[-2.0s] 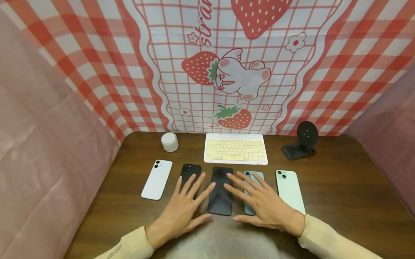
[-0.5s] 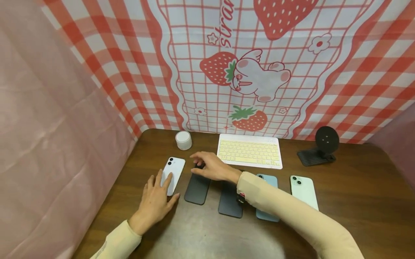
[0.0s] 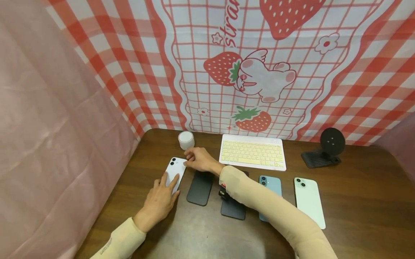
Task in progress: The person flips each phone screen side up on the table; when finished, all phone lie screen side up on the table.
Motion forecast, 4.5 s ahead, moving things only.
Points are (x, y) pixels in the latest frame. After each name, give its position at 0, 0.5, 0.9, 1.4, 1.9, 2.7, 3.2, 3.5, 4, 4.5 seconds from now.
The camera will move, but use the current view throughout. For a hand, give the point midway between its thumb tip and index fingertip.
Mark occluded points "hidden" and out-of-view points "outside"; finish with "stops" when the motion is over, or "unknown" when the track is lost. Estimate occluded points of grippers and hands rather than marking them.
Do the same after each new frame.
left hand: (179, 183) (179, 182) (180, 183) (178, 182) (175, 178) (169, 176) (166, 173) (169, 179) (172, 181) (173, 185)

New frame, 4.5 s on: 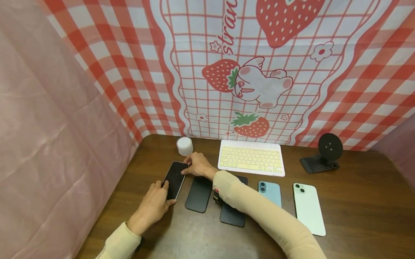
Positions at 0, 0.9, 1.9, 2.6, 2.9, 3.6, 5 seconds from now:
left hand: (172, 190) (176, 192) (202, 195) (207, 201) (208, 200) (208, 200) (201, 192)
right hand: (183, 168) (184, 165) (204, 167) (207, 172) (206, 173) (204, 175) (208, 168)

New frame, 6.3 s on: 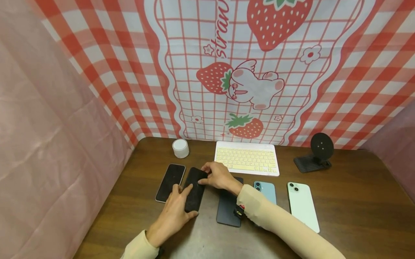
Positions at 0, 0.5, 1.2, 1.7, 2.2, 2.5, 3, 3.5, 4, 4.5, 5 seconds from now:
left hand: (195, 198) (199, 199) (199, 198) (199, 197) (200, 199) (207, 199) (223, 203) (234, 211) (238, 214) stops
right hand: (200, 176) (202, 176) (203, 175) (202, 174) (208, 172) (216, 171) (231, 173) (234, 180) (233, 181) stops

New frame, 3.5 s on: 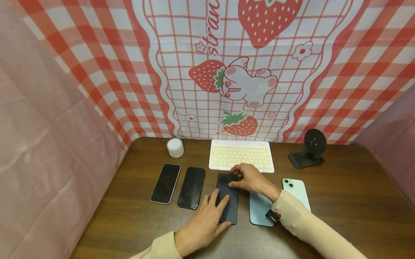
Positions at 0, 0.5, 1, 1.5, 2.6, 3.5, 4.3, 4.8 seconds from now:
left hand: (229, 209) (234, 212) (235, 211) (235, 210) (236, 211) (225, 197) (218, 194) (224, 208)

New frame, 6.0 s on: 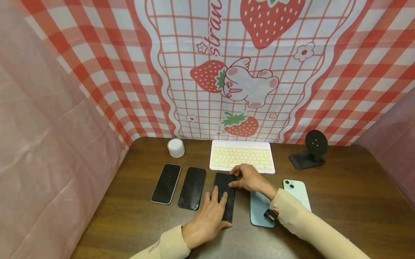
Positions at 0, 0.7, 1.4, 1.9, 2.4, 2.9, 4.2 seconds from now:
left hand: (229, 208) (230, 208) (235, 207) (255, 212) (268, 221) (276, 223) (274, 217)
right hand: (229, 180) (229, 180) (240, 180) (255, 181) (261, 183) stops

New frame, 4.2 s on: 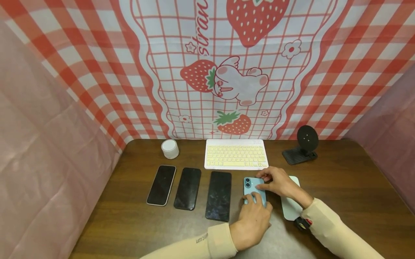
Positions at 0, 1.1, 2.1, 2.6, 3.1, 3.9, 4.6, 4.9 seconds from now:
light blue phone: (255, 199) (256, 198) (253, 196) (253, 195) (249, 194) (249, 197) stops
left hand: (269, 213) (268, 210) (263, 202) (257, 200) (249, 194) (247, 195) (251, 210) (251, 208)

